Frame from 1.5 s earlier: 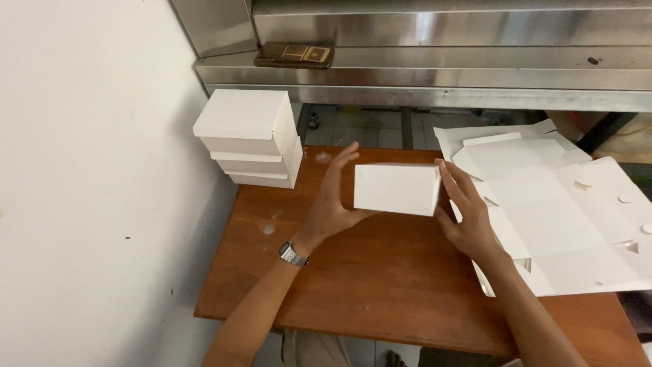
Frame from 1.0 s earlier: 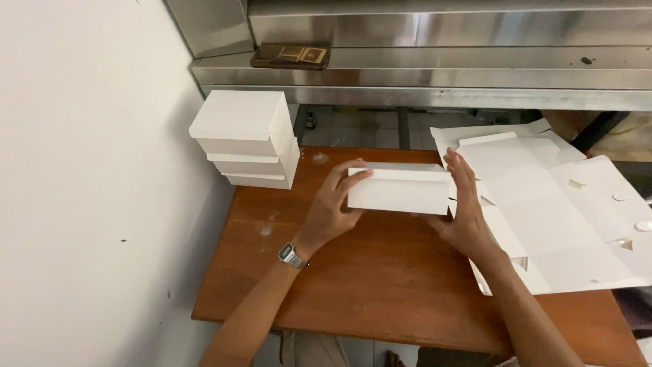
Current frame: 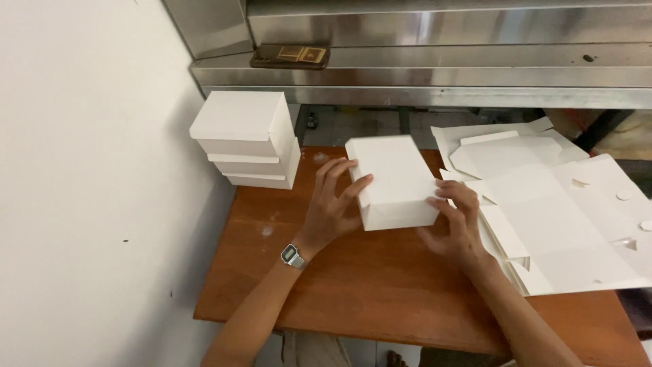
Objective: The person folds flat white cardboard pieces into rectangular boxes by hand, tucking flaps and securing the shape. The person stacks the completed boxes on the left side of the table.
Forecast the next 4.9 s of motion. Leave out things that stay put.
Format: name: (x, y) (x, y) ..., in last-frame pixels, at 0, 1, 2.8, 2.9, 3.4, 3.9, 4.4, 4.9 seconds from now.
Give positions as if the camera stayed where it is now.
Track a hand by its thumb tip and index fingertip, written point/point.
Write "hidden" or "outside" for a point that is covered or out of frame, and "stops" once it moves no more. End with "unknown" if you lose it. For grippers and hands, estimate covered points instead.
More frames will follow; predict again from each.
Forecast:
closed white cardboard box: (392, 182) (219, 99) (236, 100) stops
white die-cut cardboard box blank: (538, 210) (538, 210) (538, 210) (538, 210) (538, 210) (538, 210) (538, 210) (557, 219)
left hand: (375, 204)/(376, 179) (264, 137)/(201, 91) outside (366, 12)/outside (148, 163)/(124, 147) unknown
right hand: (416, 212)/(434, 201) (442, 202)/(447, 178) (439, 192)/(445, 168) (439, 191)/(445, 168) (470, 190)/(476, 169) unknown

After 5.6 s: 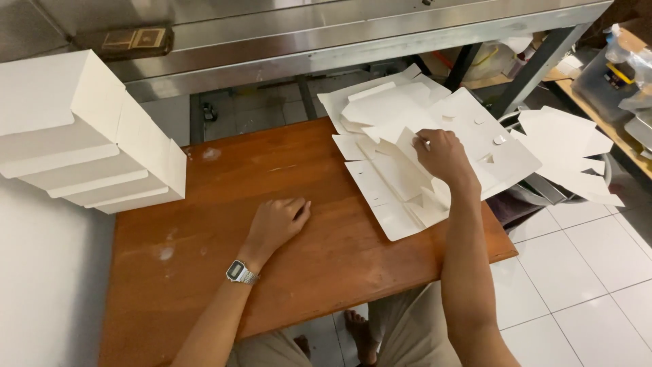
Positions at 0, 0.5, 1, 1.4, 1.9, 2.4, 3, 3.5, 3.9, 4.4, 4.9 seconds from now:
white die-cut cardboard box blank: (423, 148) (276, 219) (309, 215) (306, 211) (298, 216) (299, 214) (297, 215) (297, 238) (299, 242) (301, 245) (275, 229)
left hand: (308, 207)/(302, 214) (223, 167)/(255, 168) (259, 171)/(245, 152) (254, 174)/(233, 170) (254, 177)/(250, 162) (265, 182)/(254, 169) (261, 178)/(225, 150) (244, 180)/(230, 158) (249, 185)/(248, 165) (247, 192)/(244, 191) (228, 179)/(220, 161)
right hand: (416, 144)/(414, 141) (350, 216)/(338, 219) (355, 170)/(347, 147) (336, 155)/(336, 150) (319, 180)/(322, 161) (325, 176)/(325, 161) (328, 178)/(348, 124) (315, 194)/(313, 158) (314, 199)/(317, 143) (320, 192)/(310, 172) (307, 213)/(296, 167)

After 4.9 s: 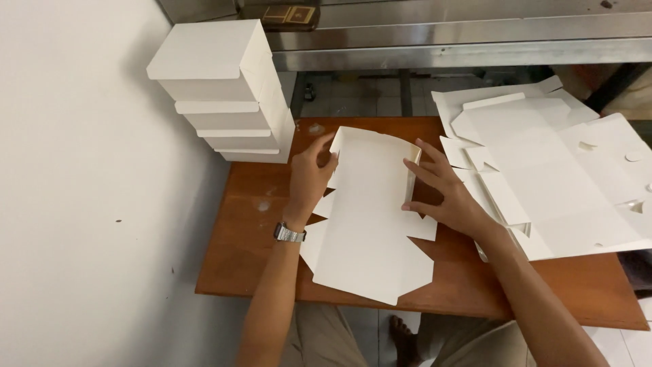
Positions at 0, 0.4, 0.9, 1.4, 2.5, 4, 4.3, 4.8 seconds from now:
white die-cut cardboard box blank: (367, 214) (369, 210) (368, 212) (369, 217) (364, 216) (386, 189) (379, 181) (378, 183)
left hand: (335, 157)/(332, 138) (337, 153)/(334, 131) (413, 185)/(413, 171) (404, 181)/(405, 172) (414, 189)/(408, 171) (444, 238)/(461, 205) (422, 163)/(427, 200) (432, 202)/(418, 214)
right hand: (402, 208)/(403, 160) (399, 202)/(401, 158) (414, 187)/(405, 170) (425, 176)/(422, 150) (419, 180)/(421, 158) (488, 137)/(461, 152) (428, 177)/(438, 166) (437, 184)/(448, 202)

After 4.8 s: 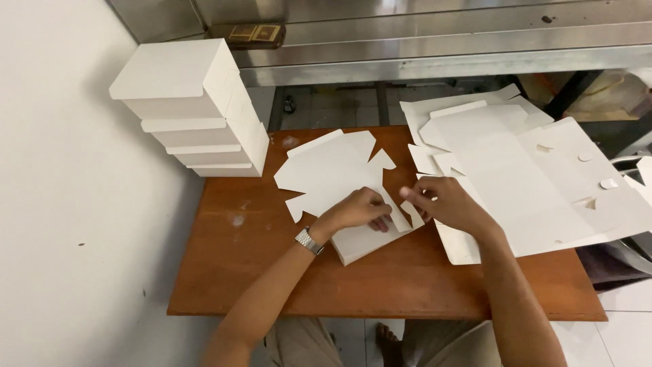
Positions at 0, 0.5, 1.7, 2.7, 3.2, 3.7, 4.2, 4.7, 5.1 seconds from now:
white die-cut cardboard box blank: (346, 194) (336, 190) (344, 179) (339, 181) (339, 182) (337, 183) (337, 182) (341, 178) (342, 183)
left hand: (398, 209)/(387, 221) (388, 213)/(381, 220) (376, 211)/(371, 209) (388, 191)/(384, 197) (391, 205)/(387, 210) (391, 205)/(385, 207) (292, 181)/(276, 183) (296, 170)/(294, 161) (292, 172)/(294, 159)
right hand: (402, 192)/(413, 209) (390, 207)/(401, 216) (373, 215)/(381, 224) (389, 197)/(394, 207) (379, 198)/(396, 220) (385, 198)/(394, 214) (386, 170)/(401, 153) (371, 173)/(385, 154) (371, 172)/(376, 157)

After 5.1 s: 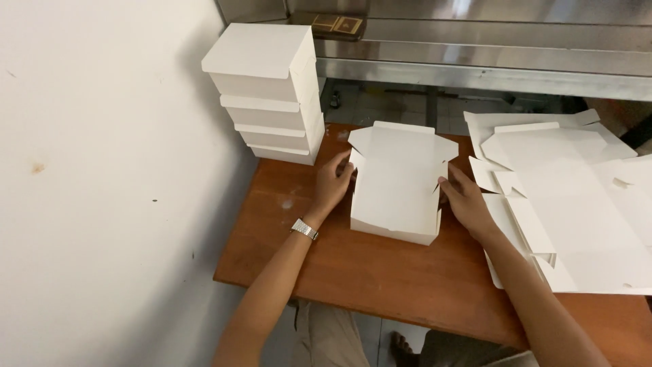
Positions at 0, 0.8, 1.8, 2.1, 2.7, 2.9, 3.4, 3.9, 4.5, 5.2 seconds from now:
white die-cut cardboard box blank: (399, 183) (405, 190) (407, 193) (406, 198) (405, 196) (404, 195) (407, 169) (405, 173) (406, 175) (411, 162)
left hand: (350, 164)/(353, 152) (371, 198)/(371, 167) (356, 190)/(366, 165) (354, 189)/(364, 166) (358, 188)/(360, 172) (360, 188)/(359, 172) (369, 177)/(367, 170) (373, 196)/(365, 175) (371, 193)/(362, 165) (416, 167)/(402, 175)
right hand: (435, 177)/(440, 163) (446, 195)/(441, 184) (440, 226)/(438, 228) (437, 233)/(433, 234) (426, 238)/(420, 236) (424, 236)/(420, 232) (438, 198)/(439, 189) (437, 201)/(436, 190) (440, 194)/(442, 188) (436, 205)/(439, 198)

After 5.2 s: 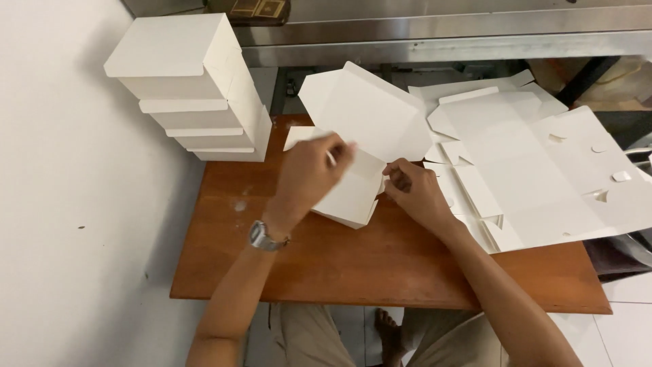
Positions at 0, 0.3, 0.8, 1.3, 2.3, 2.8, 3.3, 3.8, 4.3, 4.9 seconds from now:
white die-cut cardboard box blank: (354, 145) (345, 152) (347, 154) (346, 157) (352, 157) (343, 157) (347, 187) (342, 172) stops
left hand: (353, 151)/(343, 160) (384, 185)/(378, 186) (375, 196)/(373, 194) (375, 195)/(377, 196) (328, 178)/(312, 190) (336, 217)/(343, 208) (385, 176)/(382, 158) (379, 150)/(378, 144) (374, 158)/(373, 157) (381, 165)/(380, 165)
right hand: (384, 185)/(387, 177) (384, 182)/(382, 174) (387, 182)/(383, 180) (387, 191)/(375, 191) (391, 220)/(388, 172) (411, 178)/(403, 161) (460, 139)/(453, 148) (381, 181)/(384, 152) (378, 182)/(377, 166) (382, 177)/(386, 170)

